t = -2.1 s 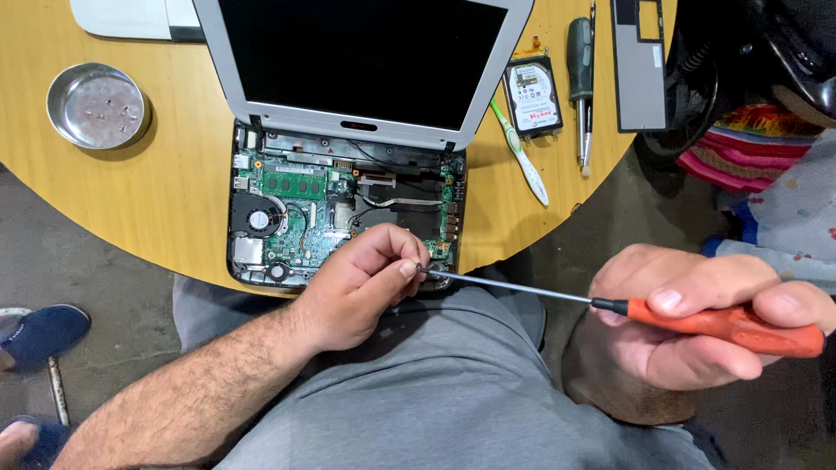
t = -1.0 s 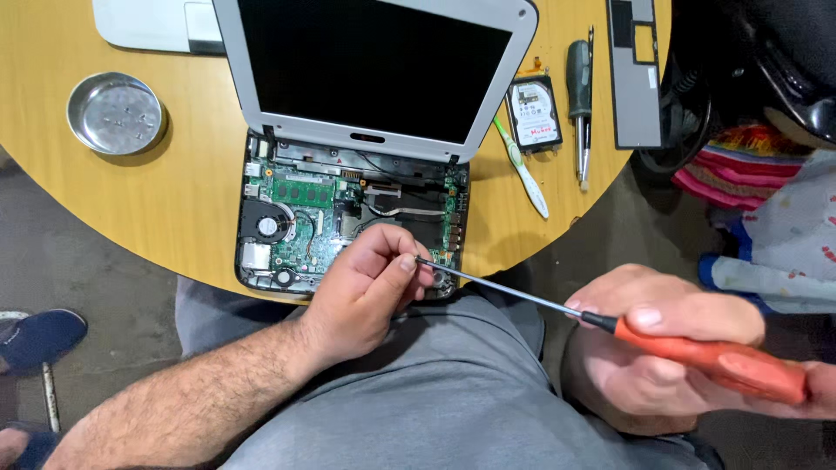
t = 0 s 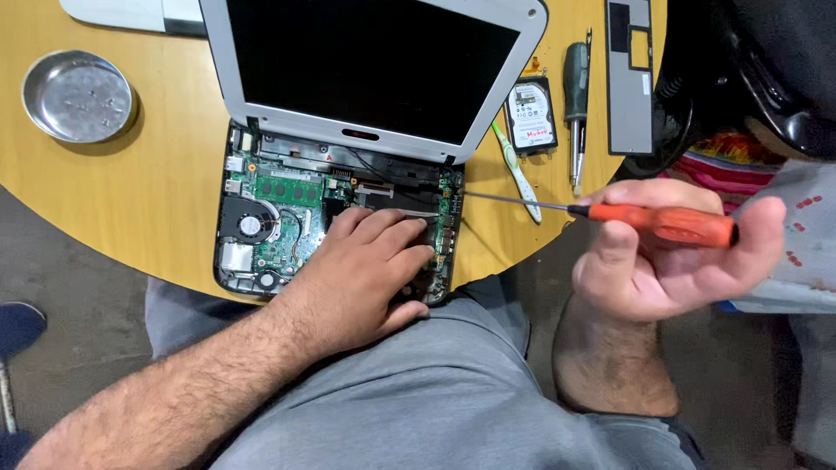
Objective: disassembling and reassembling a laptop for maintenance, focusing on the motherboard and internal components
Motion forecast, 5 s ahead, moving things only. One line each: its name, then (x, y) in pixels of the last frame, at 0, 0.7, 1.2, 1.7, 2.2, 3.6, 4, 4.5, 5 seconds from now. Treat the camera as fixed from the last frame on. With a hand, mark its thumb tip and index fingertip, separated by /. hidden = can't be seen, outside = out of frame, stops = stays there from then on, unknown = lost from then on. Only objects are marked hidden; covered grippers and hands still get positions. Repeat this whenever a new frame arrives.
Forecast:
orange-handled screwdriver: (607, 213) (558, 179) (541, 173) (537, 154) (547, 148) (534, 138) (539, 156) (535, 148) (538, 143)
tiny screw: (462, 193) (445, 171) (439, 170) (435, 170) (444, 169) hidden hidden hidden hidden
right hand: (620, 223)/(769, 218) (568, 186)/(681, 160) (557, 197)/(649, 152) (584, 167)/(631, 134) (555, 152)/(630, 123) (563, 146)/(594, 108) (530, 164)/(588, 133) (560, 158)/(573, 123) (510, 152)/(584, 115)

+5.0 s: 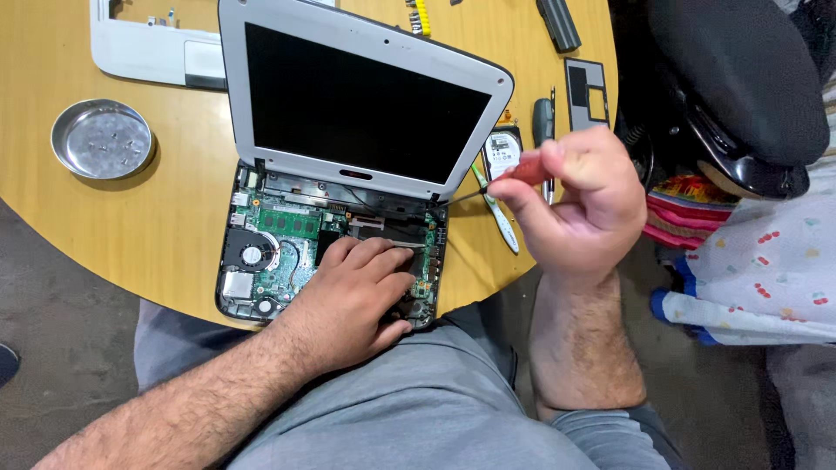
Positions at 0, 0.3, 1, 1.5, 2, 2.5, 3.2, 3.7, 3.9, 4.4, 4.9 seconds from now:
orange-handled screwdriver: (507, 179) (506, 178) (505, 173) (507, 176) (504, 174) (506, 181) (503, 180) (500, 186) (504, 182) (516, 194) (526, 352)
left hand: (408, 331)/(409, 282) (408, 332)/(408, 283) (408, 332)/(408, 285) (407, 331)/(408, 282) (409, 329)/(407, 284) (409, 330)/(407, 283) (407, 330)/(408, 283) (409, 329)/(409, 282) (407, 329)/(409, 280) (405, 307)/(408, 262) (392, 302)/(397, 288)
right hand: (485, 186)/(541, 157) (493, 185)/(543, 158) (500, 181)/(536, 145) (476, 184)/(511, 179) (518, 183)/(545, 149) (489, 188)/(535, 170) (497, 181)/(534, 160) (506, 201)/(538, 166) (514, 194)/(545, 158) (533, 206)/(569, 174) (489, 343)/(481, 345)

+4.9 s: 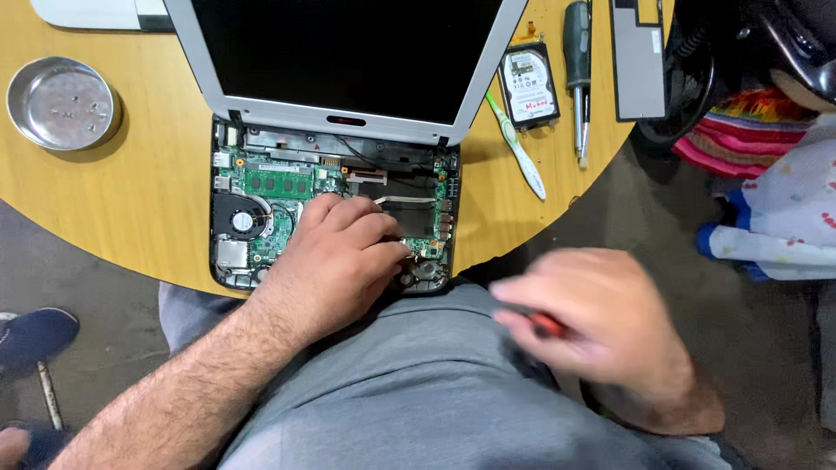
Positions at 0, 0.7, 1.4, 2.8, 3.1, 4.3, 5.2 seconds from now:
orange-handled screwdriver: (545, 324) (517, 280) (510, 278) (574, 173) (565, 169) (491, 328) (479, 340)
left hand: (397, 267)/(401, 251) (398, 270)/(409, 243) (381, 259)/(392, 251) (396, 271)/(404, 243) (397, 270)/(404, 243) (434, 304)/(434, 302) (431, 311)/(427, 314)
right hand: (501, 316)/(493, 314) (448, 292)/(442, 257) (437, 299)/(430, 255) (551, 168)/(546, 159) (544, 167)/(550, 169) (441, 314)/(446, 309) (448, 373)/(432, 315)

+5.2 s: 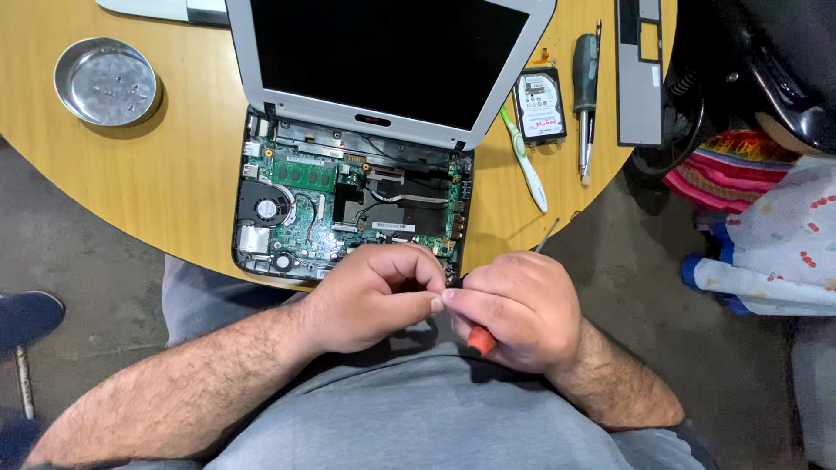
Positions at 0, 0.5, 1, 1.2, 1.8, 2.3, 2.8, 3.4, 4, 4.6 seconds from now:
orange-handled screwdriver: (491, 326) (491, 330) (493, 332) (491, 339) (493, 335) (724, 356) (677, 320) (665, 310) (660, 314) (659, 328)
tiny screw: (441, 299) (440, 303) (443, 319) (437, 311) (438, 308) (440, 295) (442, 281) (439, 276) (440, 282) (436, 284)
left hand: (442, 302)/(438, 305) (441, 312)/(435, 310) (445, 324)/(442, 318) (443, 319)/(437, 315) (442, 311)/(433, 313) (431, 276)/(431, 278) (433, 279)/(433, 279) (431, 279)/(431, 278) (434, 283)/(431, 285) (428, 284)/(424, 283)
right hand: (462, 353)/(446, 303) (464, 357)/(448, 307) (460, 356)/(455, 326) (448, 347)/(446, 323) (456, 328)/(445, 310) outside/(779, 356) (755, 353)/outside (734, 342)/outside (700, 339)/outside (687, 348)/outside

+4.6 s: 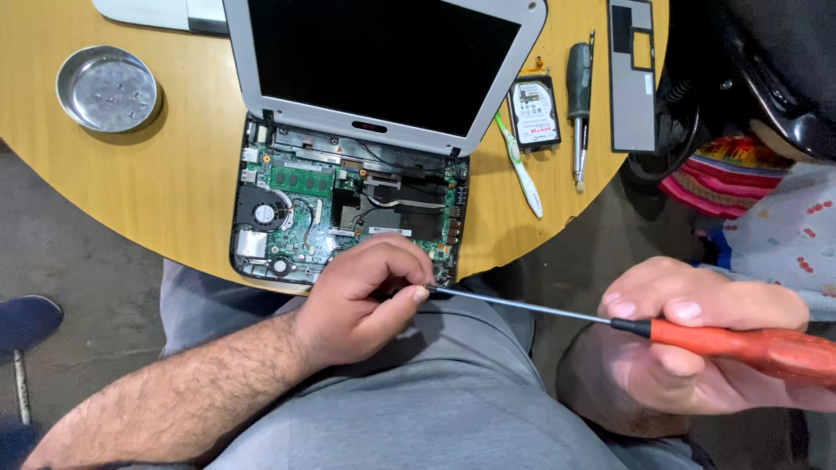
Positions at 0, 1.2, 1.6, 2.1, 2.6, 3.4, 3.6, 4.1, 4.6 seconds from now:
orange-handled screwdriver: (650, 330) (524, 276) (511, 270) (506, 278) (493, 288) (475, 297) (468, 303) (485, 297) (471, 279)
tiny screw: (430, 287) (405, 248) (399, 246) (399, 247) (402, 249) hidden hidden hidden hidden
left hand: (422, 287)/(418, 286) (401, 284)/(394, 268) (398, 284)/(390, 268) (400, 301)/(399, 271) (401, 298)/(404, 265) (401, 295)/(399, 265) (400, 294)/(396, 266) (400, 297)/(411, 261) (398, 299)/(410, 263)
right hand: (679, 350)/outside (516, 291)/(616, 288) (504, 283)/(599, 280) (500, 294)/(587, 295) (480, 302)/(557, 320) (471, 336)/(539, 339) (491, 341)/(512, 342) (484, 342)/(533, 336) (514, 300)/(512, 304)

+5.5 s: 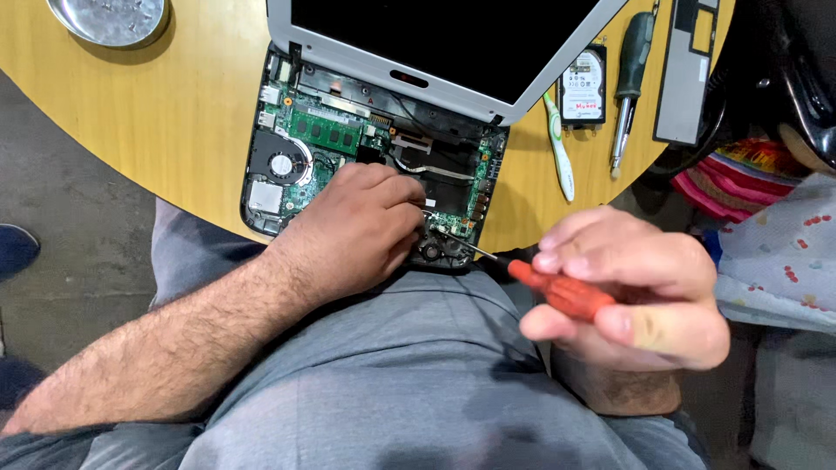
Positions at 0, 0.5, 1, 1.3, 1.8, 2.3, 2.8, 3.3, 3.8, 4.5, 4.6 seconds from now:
orange-handled screwdriver: (528, 274) (528, 260) (522, 260) (527, 255) (536, 262) (525, 265) (536, 265) (587, 261) (636, 271) (498, 236) (497, 236)
left hand: (416, 234)/(410, 227) (430, 226)/(420, 219) (429, 234)/(424, 222) (429, 229)/(424, 221) (423, 231)/(437, 209) (420, 226)/(430, 212) (423, 232)/(431, 212) (425, 233)/(429, 214) (426, 227)/(419, 214) (422, 223)/(422, 219) (423, 221)/(425, 218)
right hand: (519, 323)/(603, 316) (558, 322)/(599, 292) (583, 304)/(586, 302) (575, 316)/(603, 274) (556, 296)/(590, 274) (506, 296)/(584, 289) (533, 316)/(634, 280) (623, 298)/(735, 287) (580, 253)/(608, 229) (476, 235)/(479, 212) (475, 235)/(480, 214)

